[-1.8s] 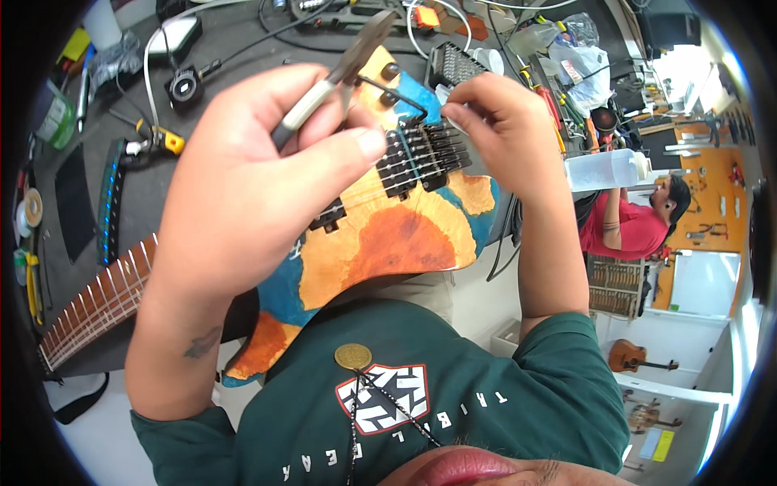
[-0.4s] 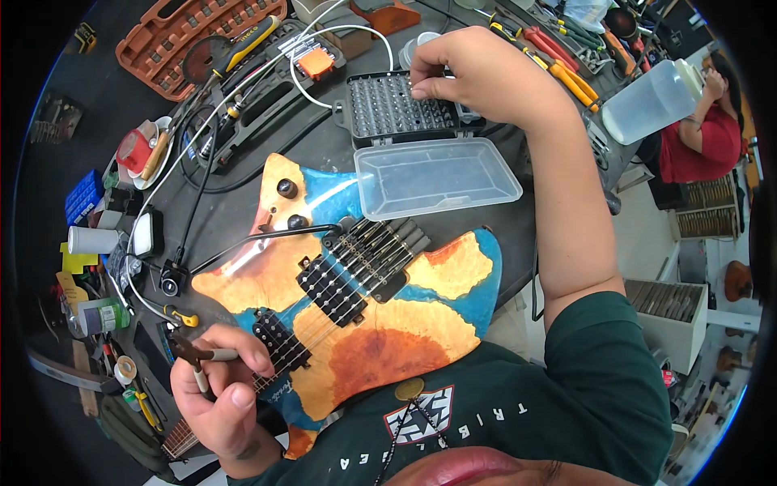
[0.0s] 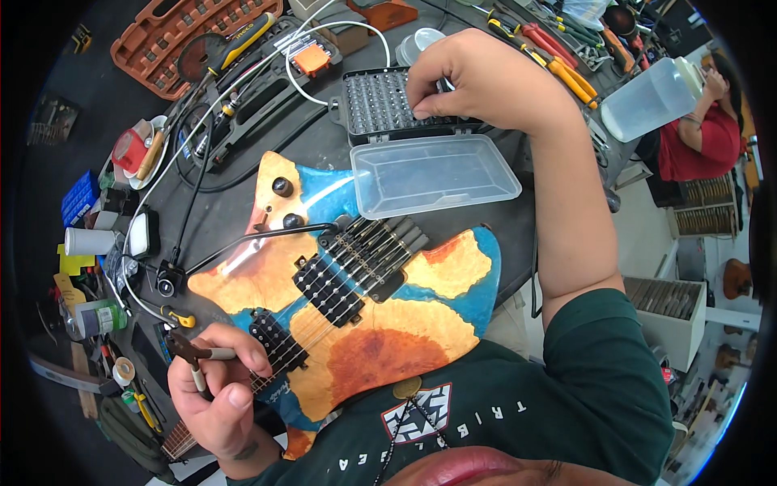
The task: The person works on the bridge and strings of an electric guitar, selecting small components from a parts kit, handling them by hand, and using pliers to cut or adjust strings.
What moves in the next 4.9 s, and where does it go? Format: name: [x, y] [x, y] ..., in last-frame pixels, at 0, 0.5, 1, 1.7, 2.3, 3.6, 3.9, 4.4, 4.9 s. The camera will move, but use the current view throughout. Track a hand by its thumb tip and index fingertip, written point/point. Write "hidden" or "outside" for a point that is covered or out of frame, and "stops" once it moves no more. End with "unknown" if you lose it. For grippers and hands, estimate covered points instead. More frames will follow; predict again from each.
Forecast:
cutting pliers with grey and black handles: [193, 354] [191, 351] [189, 345] [189, 335] [181, 321] [190, 324] stops
left hand: [244, 393]/[220, 386] [239, 389]/[218, 385] [239, 383]/[221, 368] [233, 374]/[213, 370] [220, 361]/[204, 353] [234, 362]/[215, 366] stops
right hand: [425, 109]/[424, 98] [425, 116]/[424, 104] [441, 112]/[429, 107] [442, 107]/[424, 99] [468, 76]/[461, 77] [457, 55]/[457, 59] [458, 53]/[459, 62] unknown

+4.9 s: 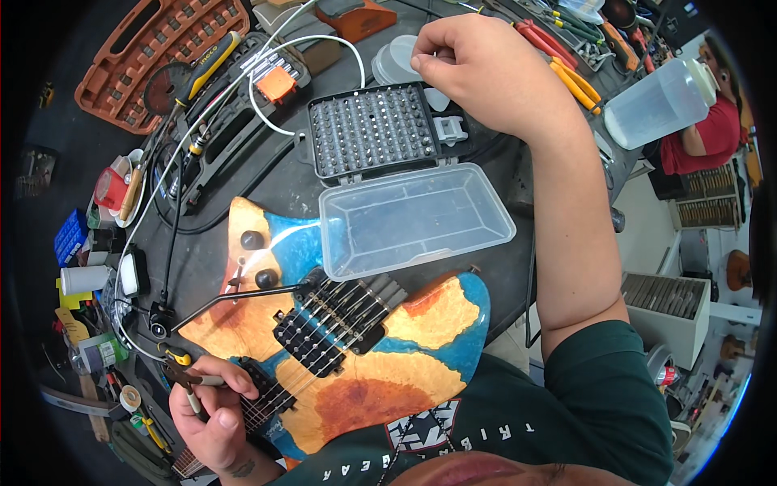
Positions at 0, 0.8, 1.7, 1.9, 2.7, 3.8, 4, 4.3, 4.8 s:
right hand: [417, 59]/[427, 55] [433, 81]/[432, 78] [426, 91]/[420, 87] [425, 93]/[418, 85] [424, 98]/[412, 87] [427, 137]/[406, 132] [426, 137]/[408, 133] [420, 114]/[407, 109] [417, 117]/[408, 107]

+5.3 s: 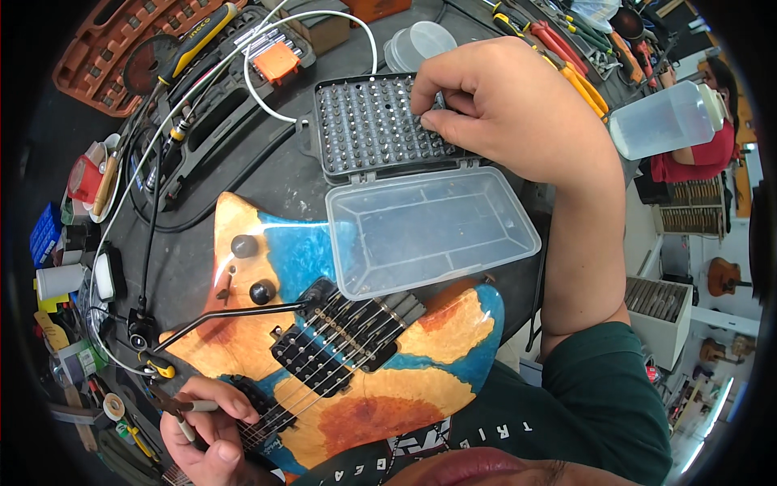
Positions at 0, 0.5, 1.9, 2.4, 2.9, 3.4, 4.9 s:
cutting pliers with grey and black handles: [176, 408] [177, 407] [178, 408] [181, 399] [168, 395] [195, 440] [150, 416]
small metal screwdriver bit: hidden hidden [416, 140] [379, 234] [311, 424] hidden [271, 449]
left hand: [230, 450]/[205, 428] [230, 446]/[206, 428] [234, 450]/[211, 429] [239, 442]/[219, 437] [239, 426]/[210, 418] [269, 461]/[250, 459] [200, 437]/[169, 417]
right hand: [434, 109]/[431, 95] [430, 126]/[422, 121] [423, 157]/[425, 148] [413, 151]/[417, 134] [326, 431]/[327, 415] [281, 451]/[276, 434] [292, 462]/[292, 450]

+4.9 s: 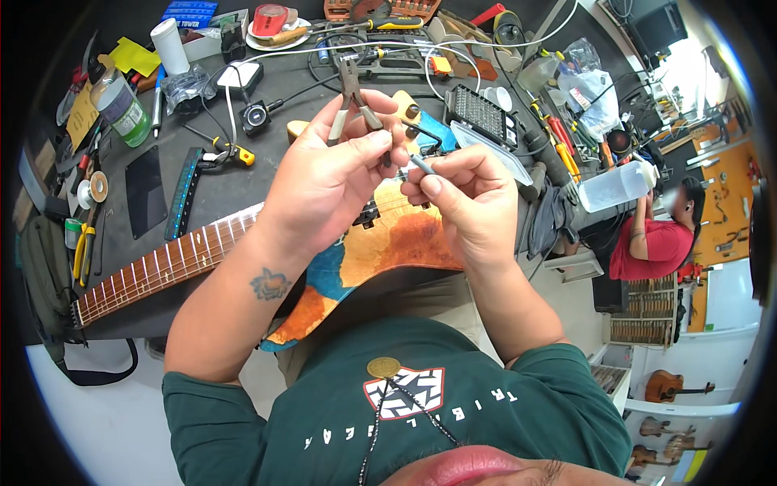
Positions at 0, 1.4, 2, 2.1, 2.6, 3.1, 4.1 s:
cutting pliers with grey and black handles: [352, 97] [352, 106] [358, 110] [360, 109] [349, 104] [355, 112] [368, 129]
small metal screwdriver bit: [421, 165] [408, 167] [412, 166] [412, 163] [478, 181] [477, 177] [471, 177]
left hand: [374, 133]/[388, 102] [385, 149]/[383, 122] [389, 156]/[391, 128] [392, 157]/[394, 125] [359, 133]/[380, 112] [359, 128]/[375, 111] [364, 130]/[386, 116]
right hand: [430, 179]/[438, 169] [409, 185]/[422, 178] [415, 180]/[424, 166] [416, 178]/[418, 160] [478, 186]/[478, 173] [480, 184]/[474, 173] [471, 181]/[476, 175]

